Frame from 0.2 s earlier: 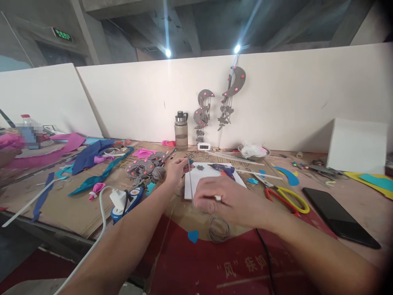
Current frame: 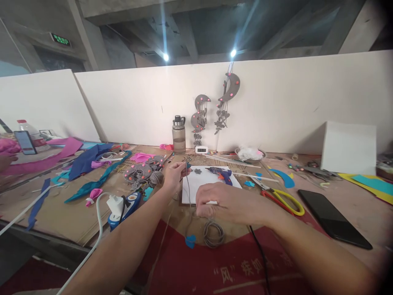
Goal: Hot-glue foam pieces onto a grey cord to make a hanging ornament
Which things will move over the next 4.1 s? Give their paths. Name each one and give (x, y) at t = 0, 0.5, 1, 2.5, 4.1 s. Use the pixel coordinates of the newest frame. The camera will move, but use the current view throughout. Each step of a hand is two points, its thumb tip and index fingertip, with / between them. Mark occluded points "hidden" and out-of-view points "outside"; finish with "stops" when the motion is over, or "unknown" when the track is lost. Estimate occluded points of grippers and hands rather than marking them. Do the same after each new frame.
small teal foam piece: (188, 166) (193, 172) (196, 174) (190, 166) (190, 167)
blue hot glue gun: (223, 175) (221, 173) (222, 172) (211, 170) (210, 172)
left hand: (188, 164)/(185, 166) (196, 169)/(193, 172) (198, 172)/(195, 175) (189, 165)/(189, 168) (189, 165)/(189, 169)
right hand: (197, 211)/(203, 219) (220, 177)/(228, 174) (223, 179)/(229, 177) (208, 178)/(208, 174) (207, 181)/(207, 177)

